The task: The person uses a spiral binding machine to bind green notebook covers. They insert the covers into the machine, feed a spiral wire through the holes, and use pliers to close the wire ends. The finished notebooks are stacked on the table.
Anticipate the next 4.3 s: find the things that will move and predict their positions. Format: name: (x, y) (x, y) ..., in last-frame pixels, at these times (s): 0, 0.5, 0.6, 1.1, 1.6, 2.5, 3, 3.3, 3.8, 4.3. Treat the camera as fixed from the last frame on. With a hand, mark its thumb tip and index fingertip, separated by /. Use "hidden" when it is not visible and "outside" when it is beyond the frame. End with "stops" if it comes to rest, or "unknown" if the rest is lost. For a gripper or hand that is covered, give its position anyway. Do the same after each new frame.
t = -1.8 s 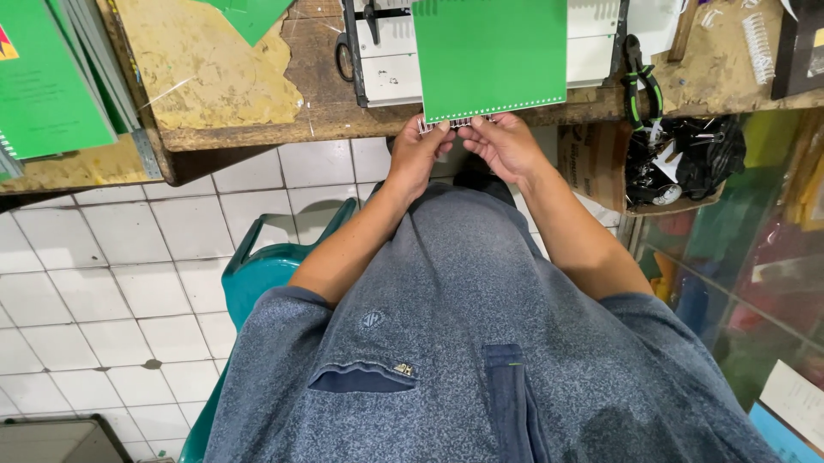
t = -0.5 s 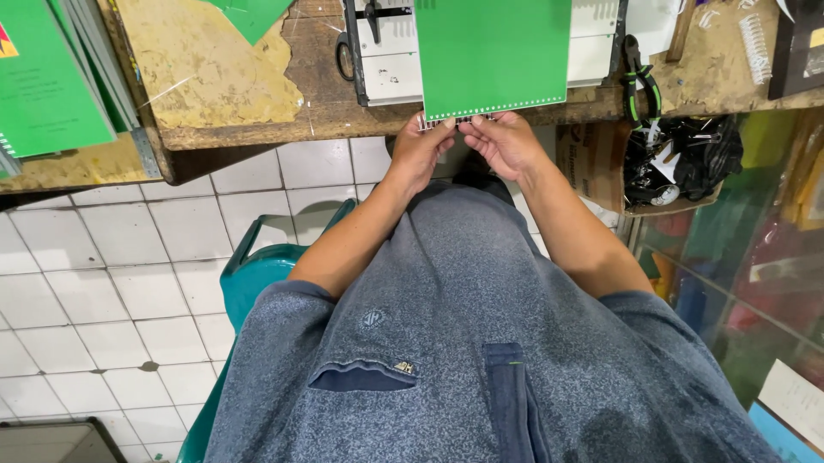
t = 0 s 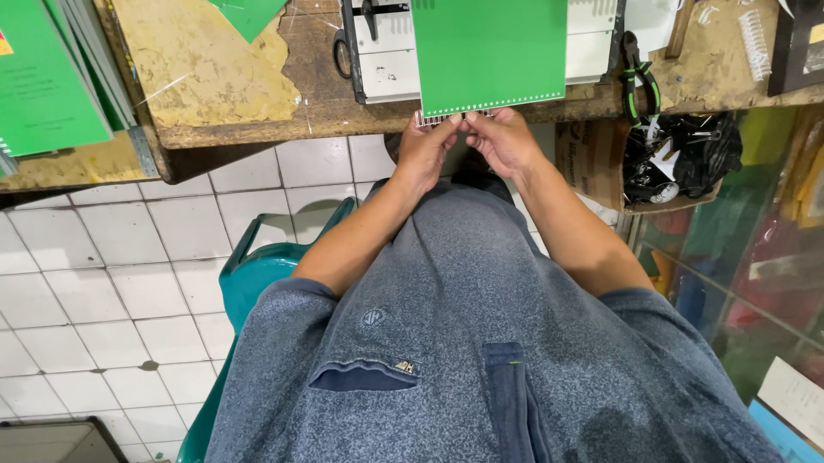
green notebook: (491, 49) (491, 49) (491, 49) (491, 49) (491, 49) (491, 49) (488, 48) (488, 51) (445, 76) (445, 76)
white binding wire: (453, 117) (452, 118) (451, 117) (453, 116) (454, 114) (451, 113) (451, 113) (453, 112) (411, 133) (411, 133)
white binding wire: (754, 45) (754, 45) (754, 45) (754, 45) (754, 45) (754, 45) (754, 45) (754, 45) (754, 45) (747, 21)
left hand: (460, 116)/(447, 111) (462, 115)/(454, 115) (459, 115)/(453, 115) (438, 114)/(440, 114) (435, 115)/(431, 111) (432, 118)/(428, 108) (432, 118)/(425, 106) (434, 121)/(422, 104) (394, 124)/(394, 119) (407, 151)/(414, 144)
right hand: (469, 114)/(470, 108) (468, 113)/(468, 108) (470, 113)/(470, 109) (477, 111)/(474, 108) (479, 111)/(480, 104) (482, 111)/(484, 107) (485, 107)/(483, 106) (482, 112)/(481, 106) (676, 96)/(690, 78) (696, 73)/(705, 62)

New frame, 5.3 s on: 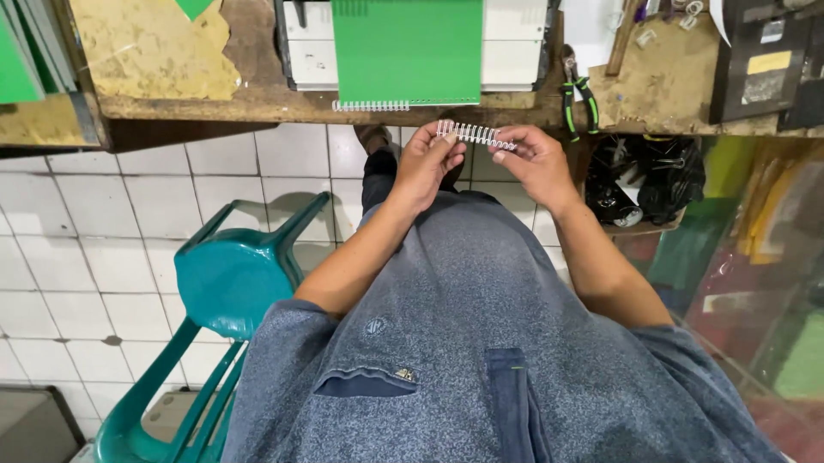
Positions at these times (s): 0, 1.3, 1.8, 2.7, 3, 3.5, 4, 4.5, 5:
white binding wire: (476, 134) (453, 129) (454, 127) (456, 129) (455, 129) (464, 126) stops
left hand: (452, 138)/(448, 126) (436, 119)/(432, 130) (435, 118)/(430, 132) (433, 124)/(431, 133) (434, 124)/(431, 132) (437, 128)/(440, 125) (466, 127)/(467, 127) stops
right hand: (494, 157)/(497, 137) (487, 125)/(488, 120) (483, 121)/(485, 113) (489, 125)/(486, 118) (486, 124)/(485, 116) (489, 123)/(484, 109) (487, 123)/(483, 110) (483, 121)/(479, 115) (482, 122)/(482, 109)

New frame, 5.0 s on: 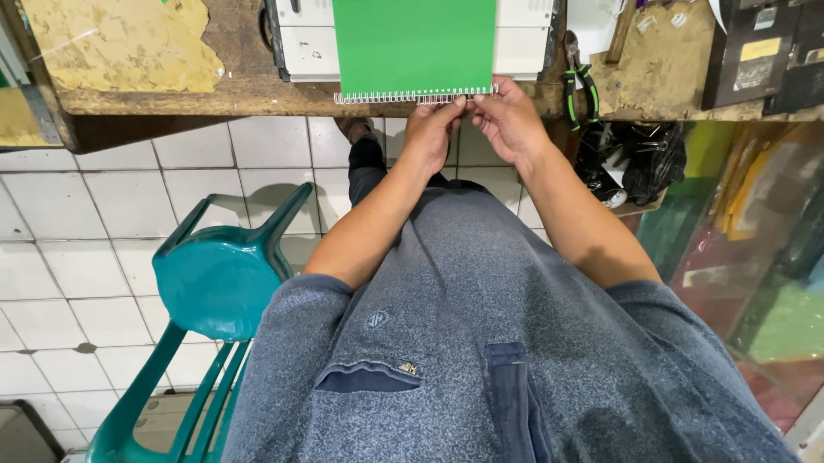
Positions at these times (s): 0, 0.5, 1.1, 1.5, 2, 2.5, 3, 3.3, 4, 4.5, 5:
green notebook: (415, 37) (415, 37) (415, 37) (415, 37) (396, 33) (399, 38) (405, 37) (414, 26) stops
white binding wire: (375, 98) (375, 98) (375, 98) (375, 98) (375, 98) (375, 98) (375, 98) (375, 98) (375, 98) (401, 85) (402, 79)
white binding wire: (457, 96) (457, 95) (457, 93) (449, 87) (437, 87) (441, 91) (451, 91) (460, 84) stops
green and black pliers: (578, 80) (578, 80) (578, 80) (578, 80) (564, 97) (477, 135) (477, 135) (475, 136) (438, 162) (385, 137) (380, 134)
left hand: (459, 102)/(460, 101) (435, 97)/(435, 97) (447, 95)/(444, 98) (445, 100)/(442, 92) (448, 79)/(462, 86) (450, 82)/(464, 85) (455, 83)/(467, 87) (469, 91)/(472, 95) (370, 120)/(381, 125) (368, 78)/(373, 81) (365, 75)/(370, 79)
right hand: (476, 96)/(477, 82) (478, 95)/(480, 79) (476, 96)/(478, 79) (511, 99)/(518, 82) (539, 128)/(543, 110) (472, 163)/(476, 160) (473, 162)/(474, 162) (468, 155)/(477, 158) (425, 180)/(435, 180) (385, 154)/(399, 152) (387, 150)/(398, 148)

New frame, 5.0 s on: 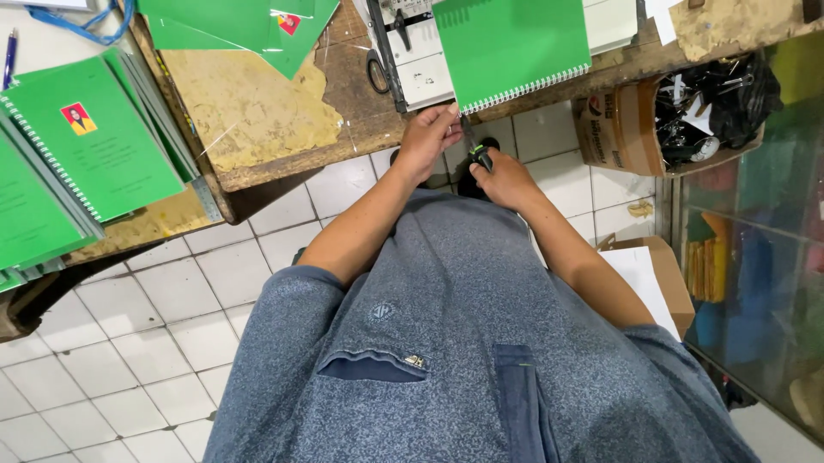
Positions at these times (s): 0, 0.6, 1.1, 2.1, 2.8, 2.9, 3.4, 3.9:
green notebook: (512, 45) (512, 45) (505, 27) outside hidden hidden outside outside
white binding wire: (492, 100) (480, 107) (443, 115) hidden hidden hidden hidden hidden
green and black pliers: (476, 150) (500, 174) (597, 166) (648, 83) stops
left hand: (454, 106)/(456, 109) (449, 161)/(449, 166) (569, 49)/outside (508, 2)/outside outside outside outside outside
right hand: (476, 168)/(483, 167) (491, 189)/(504, 195) (577, 167)/(578, 183) (564, 78)/(549, 75) outside outside outside outside

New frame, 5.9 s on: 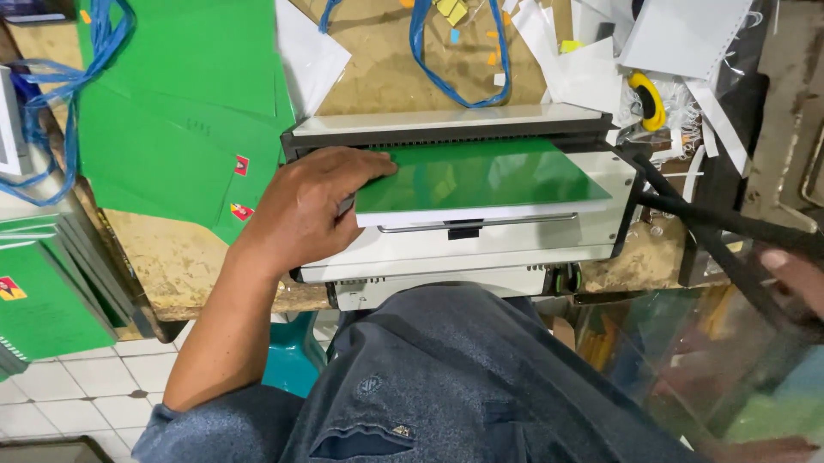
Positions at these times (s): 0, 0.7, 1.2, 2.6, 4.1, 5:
green notebook: (476, 180) (480, 192) (483, 192) (579, 200) (125, 227) outside
white binding wire: hidden hidden hidden hidden (36, 213) outside
white binding wire: hidden hidden hidden hidden (106, 279) outside
black binding machine lever: (724, 255) (672, 282) (636, 271) (673, 53) hidden hidden
left hand: (350, 203)/(389, 167) (359, 242)/(397, 200) (361, 237)/(396, 199) (512, 299)/(541, 216) (51, 242)/(67, 215) outside
right hand: (770, 255)/(759, 241) (711, 308)/(704, 315) (656, 299)/(661, 309) (576, 284)/(558, 215) (123, 237)/(139, 221) outside

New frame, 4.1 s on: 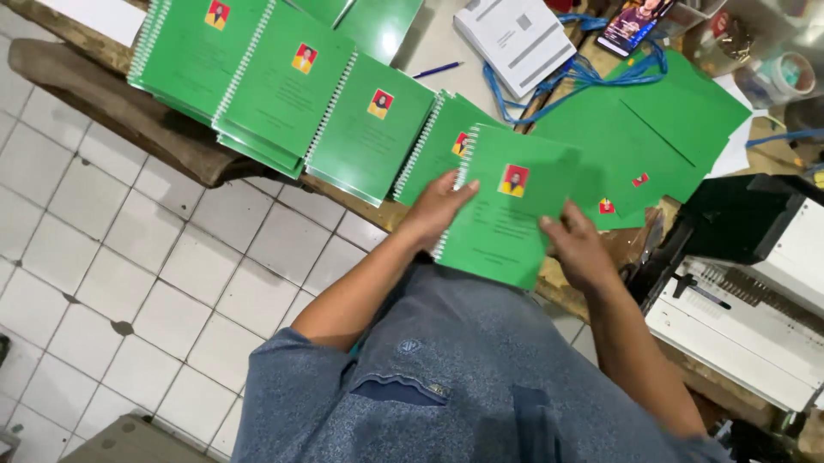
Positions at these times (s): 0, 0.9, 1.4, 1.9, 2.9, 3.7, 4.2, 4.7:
green notebook: (509, 206) (301, 89) (268, 85) stops
white binding wire: (465, 158) (265, 44) (239, 35) stops
white binding wire: (444, 231) (248, 110) (214, 107) stops
loose green cover sheet: (603, 206) (603, 206) (603, 206) (603, 206) (603, 206) (571, 173) (565, 203) (527, 211)
left hand: (478, 186)/(478, 172) (328, 64)/(290, 25) (322, 59)/(286, 18) (322, 52)/(283, 10) (450, 165)/(450, 122) (548, 189)/(550, 149) (552, 268)/(568, 251) (562, 40)/(585, 8)
right hand: (537, 217)/(539, 210) (582, 1)/outside outside outside (554, 263)/(561, 242) (612, 363)/(615, 348) (567, 253)/(565, 244) (534, 268)/(547, 251)

